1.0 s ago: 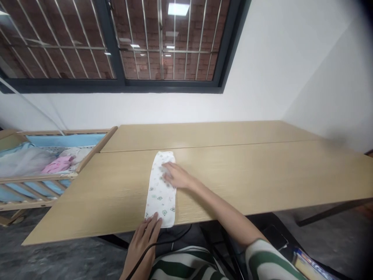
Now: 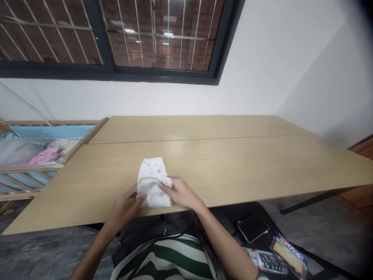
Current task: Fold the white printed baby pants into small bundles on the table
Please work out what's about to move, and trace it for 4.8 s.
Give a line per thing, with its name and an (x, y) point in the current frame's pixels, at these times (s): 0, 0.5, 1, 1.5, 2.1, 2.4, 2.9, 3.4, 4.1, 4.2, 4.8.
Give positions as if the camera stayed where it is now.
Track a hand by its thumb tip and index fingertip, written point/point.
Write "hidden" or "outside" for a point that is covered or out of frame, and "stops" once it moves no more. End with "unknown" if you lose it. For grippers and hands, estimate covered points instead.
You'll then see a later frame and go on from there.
white printed baby pants: (153, 184) (155, 177) stops
left hand: (146, 197)/(147, 195) (144, 179)/(140, 172) (145, 184)/(142, 178) (148, 185)/(143, 178) (147, 186)/(144, 178) (147, 185)/(144, 179) (147, 186)/(145, 180) (147, 186)/(145, 180) (155, 201)/(157, 194) (156, 203)/(157, 195) (156, 206)/(157, 200)
right hand: (159, 187)/(160, 193) (159, 160)/(160, 159) (157, 158)/(157, 158) (161, 158)/(158, 158) (162, 158)/(159, 157) (162, 159)/(158, 158) (162, 160)/(158, 158) (162, 159)/(158, 159) (162, 159)/(158, 159) (162, 159)/(159, 159) (131, 205)/(118, 197)

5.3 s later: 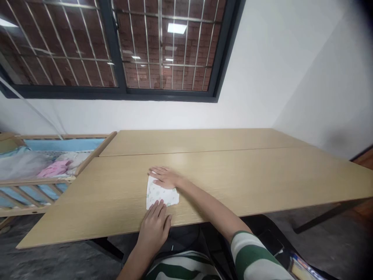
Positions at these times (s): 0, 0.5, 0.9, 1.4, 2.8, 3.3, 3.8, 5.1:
white printed baby pants: (161, 192) (162, 190) (161, 186) (160, 185) (166, 174) stops
left hand: (168, 215)/(168, 205) (150, 208)/(154, 204) (149, 196)/(150, 197) (152, 202)/(152, 197) (170, 177)/(165, 167) (168, 182)/(167, 165) (162, 178)/(161, 164) (165, 182)/(161, 161)
right hand: (153, 182)/(148, 173) (160, 185)/(158, 180) (170, 207)/(162, 192) (171, 191)/(166, 188) (169, 166)/(165, 164) (167, 175)/(163, 162) (172, 174)/(171, 160) (169, 182)/(167, 166)

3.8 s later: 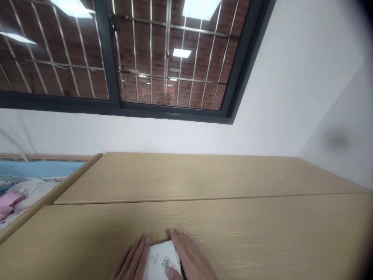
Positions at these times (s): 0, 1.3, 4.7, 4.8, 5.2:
white printed baby pants: (161, 263) (157, 273) (164, 272) (163, 273) outside
left hand: (149, 274)/(150, 243) outside/(150, 242) unknown
right hand: (169, 274)/(170, 228) outside/(162, 244) (176, 256)/(174, 225) (175, 259)/(173, 228) outside/(159, 260)

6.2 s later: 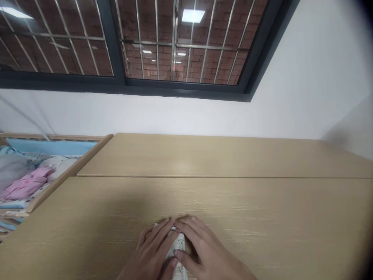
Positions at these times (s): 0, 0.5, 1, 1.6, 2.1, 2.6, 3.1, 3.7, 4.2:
white printed baby pants: (177, 252) (175, 258) (176, 259) (175, 259) (175, 260) (175, 260) (176, 261) (175, 273) (174, 274)

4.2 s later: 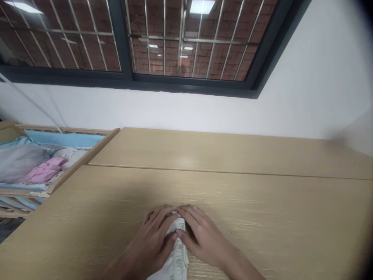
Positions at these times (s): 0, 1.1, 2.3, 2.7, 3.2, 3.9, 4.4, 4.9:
left hand: (171, 232)/(181, 216) (173, 233)/(181, 218) (171, 230)/(178, 215) (167, 226)/(177, 217) (167, 226)/(178, 219) (170, 230)/(178, 212) (171, 230)/(177, 218) (170, 229)/(174, 222)
right hand: (180, 230)/(175, 211) (180, 231)/(175, 210) (180, 228)/(174, 213) (181, 231)/(171, 218) (181, 232)/(171, 222) (180, 232)/(171, 220) (183, 225)/(174, 215) (184, 224)/(174, 219)

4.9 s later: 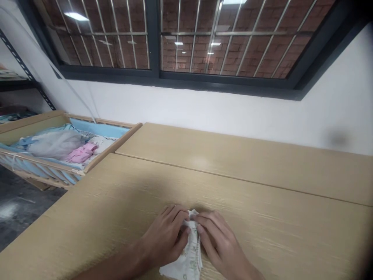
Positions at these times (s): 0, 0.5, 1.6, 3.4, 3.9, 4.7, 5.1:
white printed baby pants: (188, 249) (188, 250) (186, 249) (178, 252) (180, 258) (179, 252) (179, 252)
left hand: (186, 229)/(191, 223) (185, 230)/(188, 225) (183, 231)/(186, 226) (173, 208)/(170, 225) (185, 219)/(184, 229) (180, 213)/(176, 226) (178, 216)/(176, 228)
right hand: (201, 227)/(192, 220) (201, 227)/(192, 221) (202, 227)/(193, 220) (197, 228)/(191, 219) (197, 231)/(194, 236) (194, 231)/(188, 215) (193, 231)/(187, 217)

